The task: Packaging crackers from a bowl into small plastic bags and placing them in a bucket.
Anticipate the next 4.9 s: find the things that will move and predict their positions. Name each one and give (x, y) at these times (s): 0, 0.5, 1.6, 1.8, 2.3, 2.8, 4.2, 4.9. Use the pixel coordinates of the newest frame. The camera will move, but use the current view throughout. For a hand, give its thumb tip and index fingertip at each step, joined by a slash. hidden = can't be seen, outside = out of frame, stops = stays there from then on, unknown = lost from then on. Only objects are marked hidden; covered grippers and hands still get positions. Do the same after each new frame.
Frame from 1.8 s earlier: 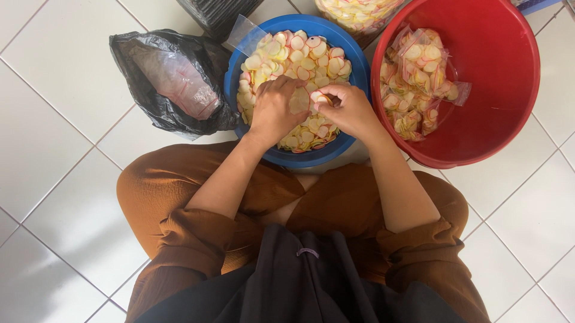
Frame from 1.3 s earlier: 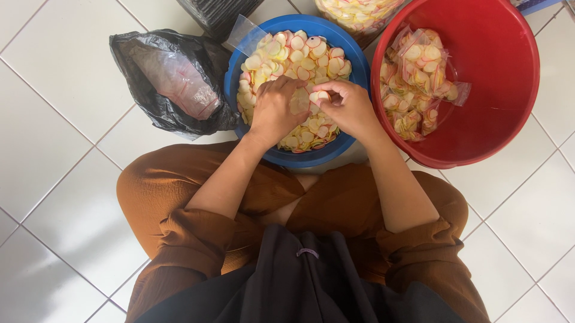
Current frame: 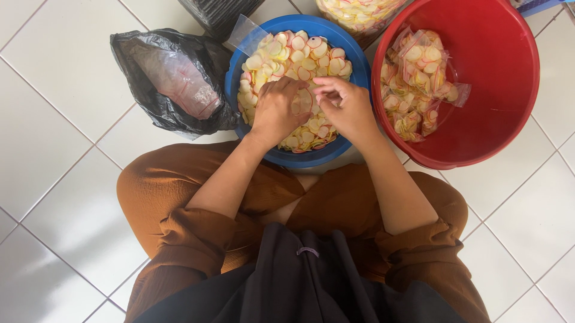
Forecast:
small clear zip bag with crackers: (302, 102) (295, 82) (306, 104) (306, 104) (304, 103) (296, 95) (303, 104) (304, 103)
left hand: (307, 117)/(306, 88) (309, 85)/(299, 65) (313, 118)/(310, 90) (314, 118)/(310, 91) (313, 116)/(308, 89) (309, 103)/(299, 82) (313, 117)/(307, 91) (313, 115)/(306, 91)
right hand: (321, 98)/(313, 81) (307, 135)/(311, 108) (321, 96)/(323, 84) (319, 96)/(320, 83) (334, 100)/(330, 91) (317, 144)/(319, 111) (323, 88)/(326, 83) (328, 98)/(320, 83)

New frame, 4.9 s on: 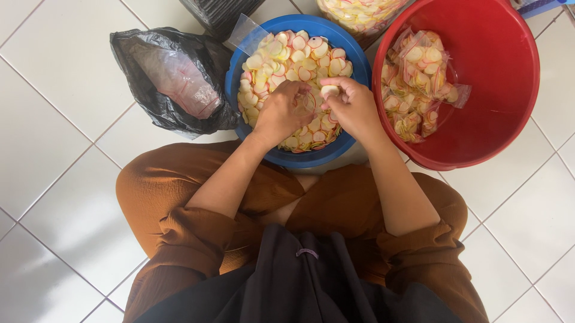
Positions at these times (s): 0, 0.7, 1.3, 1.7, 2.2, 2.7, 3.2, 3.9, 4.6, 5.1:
small clear zip bag with crackers: (304, 103) (311, 88) (303, 89) (288, 96) (290, 88) (301, 99) (303, 103) (305, 103) (299, 98) (300, 97)
left hand: (313, 115)/(306, 91) (313, 109)/(298, 67) (318, 104)/(306, 82) (298, 79)/(302, 79) (303, 97)/(291, 86) (305, 113)/(299, 90) (310, 118)/(304, 93) (310, 116)/(302, 93) (307, 110)/(297, 88) (306, 111)/(297, 86)
right hand: (328, 98)/(320, 84) (325, 87)/(327, 89) (318, 91)/(314, 80) (323, 139)/(330, 118) (323, 110)/(323, 102) (324, 103)/(326, 94) (318, 101)/(320, 93) (330, 95)/(320, 84) (311, 121)/(314, 112) (320, 119)/(323, 108)

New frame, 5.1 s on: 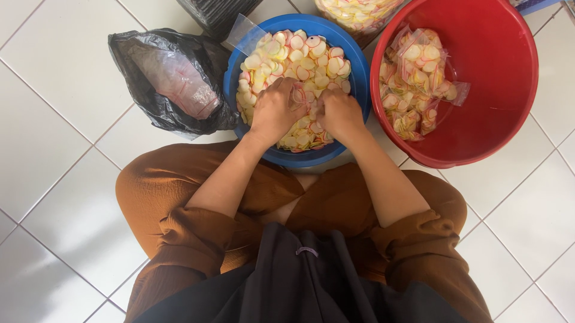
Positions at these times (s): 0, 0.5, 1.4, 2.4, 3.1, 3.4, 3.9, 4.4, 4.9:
left hand: (305, 110)/(296, 85) (305, 110)/(296, 85) (308, 109)/(301, 86) (304, 108)/(292, 92) (307, 111)/(298, 95) (308, 105)/(298, 90) (309, 95)/(295, 82) (310, 111)/(298, 92) (308, 111)/(299, 89)
right hand: (319, 117)/(322, 106) (322, 106)/(320, 104) (317, 108)/(322, 108) (321, 116)/(327, 107) (317, 107)/(314, 97) (323, 98)/(320, 91) (304, 121)/(305, 115) (315, 95)/(319, 89) (308, 103)/(307, 93)

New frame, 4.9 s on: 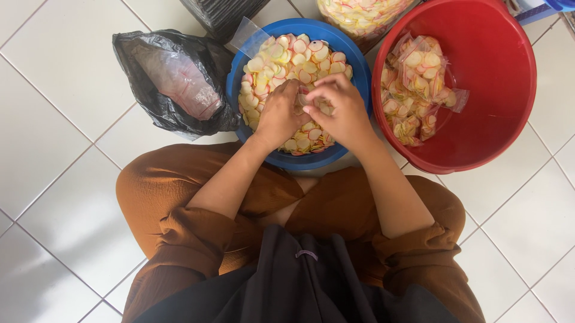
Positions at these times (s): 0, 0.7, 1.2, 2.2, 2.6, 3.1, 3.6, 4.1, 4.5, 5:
small clear zip bag with crackers: (305, 100) (317, 93) (311, 102) (424, 62) stops
small clear zip bag: (249, 38) (249, 38) (249, 38) (249, 38) (249, 38) (257, 44) (320, 114) (325, 109) (317, 105) (332, 88)
left hand: (310, 114)/(301, 92) (320, 105)/(302, 69) (306, 89)/(306, 90) (244, 55)/(251, 59) (222, 58)/(227, 54) (222, 55)/(227, 50) (320, 139)/(326, 87) (334, 127)/(329, 90) (328, 118)/(322, 88) (322, 97)/(323, 102)
right hand: (310, 107)/(310, 97) (336, 86)/(336, 90) (325, 92)/(322, 86) (453, 80)/(455, 81) (298, 81)/(293, 79) (277, 58)/(275, 59) (328, 104)/(335, 92) (326, 97)/(332, 89) (328, 109)/(325, 103) (319, 104)/(324, 103)

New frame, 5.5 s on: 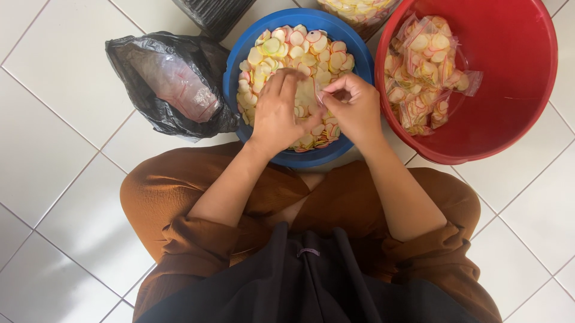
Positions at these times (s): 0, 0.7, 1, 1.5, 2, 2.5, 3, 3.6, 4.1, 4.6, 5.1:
small clear zip bag: (310, 97) (313, 97) (319, 84) (308, 79) (310, 86) (244, 54) (220, 49) (232, 53) (243, 56) (291, 91) (301, 96)
left hand: (319, 110)/(305, 79) (314, 114)/(310, 84) (313, 111)/(303, 81) (285, 77)/(286, 78) (314, 96)/(312, 72) (258, 61)/(235, 36) (232, 53)/(204, 30) (243, 58)/(217, 32) (254, 63)/(230, 38) (290, 107)/(286, 81) (300, 114)/(299, 84)
right hand: (324, 94)/(326, 90) (308, 104)/(314, 101) (332, 85)/(336, 79) (324, 86)/(324, 70) (313, 99)/(309, 86) (283, 119)/(278, 103) (261, 109)/(247, 94) (275, 118)/(254, 101) (311, 107)/(296, 99) (326, 105)/(328, 97) (324, 95)/(328, 88)

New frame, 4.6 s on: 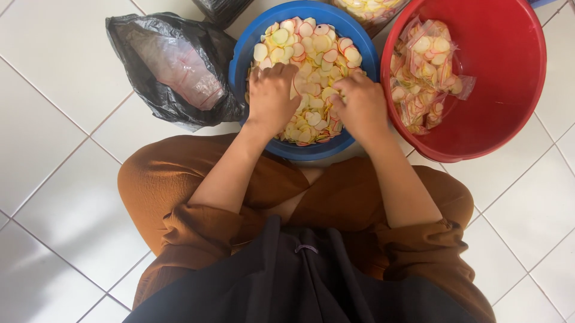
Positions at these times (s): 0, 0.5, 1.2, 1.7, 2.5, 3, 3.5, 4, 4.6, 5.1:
small clear zip bag: (297, 83) (308, 88) (308, 87) (306, 86) (308, 88) (308, 88) (309, 88) (302, 82) (305, 86) (309, 89)
pinch of round crackers: hidden (332, 82) (326, 78) (320, 81) (333, 86) (331, 85) hidden hidden hidden hidden
left hand: (296, 99)/(294, 72) (306, 106)/(307, 76) (309, 102)/(312, 71) (308, 100)/(310, 69) (310, 105)/(314, 71) (311, 106)/(315, 73) (311, 106)/(314, 73) (303, 97)/(302, 66) (308, 102)/(309, 68) (311, 107)/(315, 72)
right hand: (332, 99)/(335, 91) (330, 89)/(334, 83) (327, 83)/(324, 77) (324, 87)/(327, 80) (332, 88)/(327, 73) (334, 87)/(330, 67) (335, 86)/(327, 70) (318, 106)/(325, 78) (339, 82)/(336, 69) (330, 85)/(327, 72)

